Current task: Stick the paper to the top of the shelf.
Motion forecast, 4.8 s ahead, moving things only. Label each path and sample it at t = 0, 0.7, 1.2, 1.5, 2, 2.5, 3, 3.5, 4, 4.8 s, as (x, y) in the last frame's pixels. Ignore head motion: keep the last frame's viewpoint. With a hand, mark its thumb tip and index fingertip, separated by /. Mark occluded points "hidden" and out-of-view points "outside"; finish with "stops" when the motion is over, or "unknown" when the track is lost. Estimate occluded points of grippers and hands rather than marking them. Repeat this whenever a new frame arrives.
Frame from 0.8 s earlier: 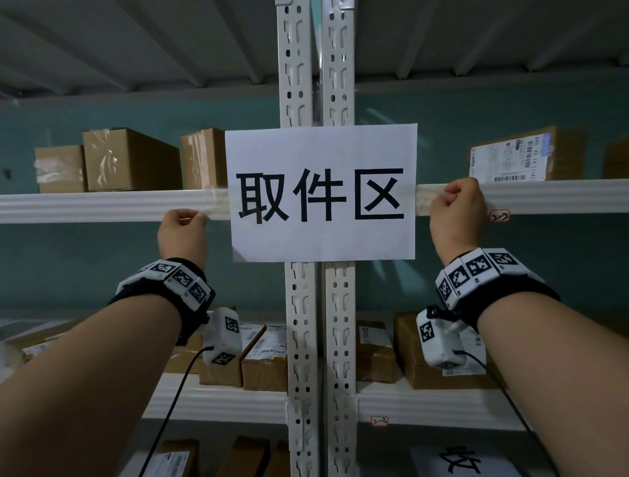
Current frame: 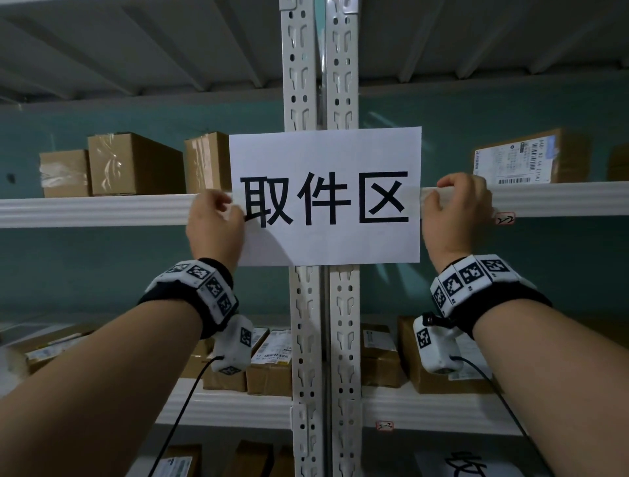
left hand: (233, 205)/(229, 197) (399, 242)/(412, 224) (405, 251)/(407, 220) (408, 249)/(407, 212) (406, 250)/(413, 203) (349, 238)/(345, 194) (235, 232)/(234, 198) (221, 246)/(220, 203) (207, 235)/(213, 203) (208, 257)/(206, 213)
right hand: (435, 193)/(441, 186) (411, 229)/(413, 196) (427, 229)/(441, 188) (413, 244)/(417, 204) (443, 244)/(447, 209) (360, 224)/(359, 188) (249, 229)/(249, 199) (235, 233)/(244, 197) (234, 233)/(240, 201) (230, 247)/(241, 209)

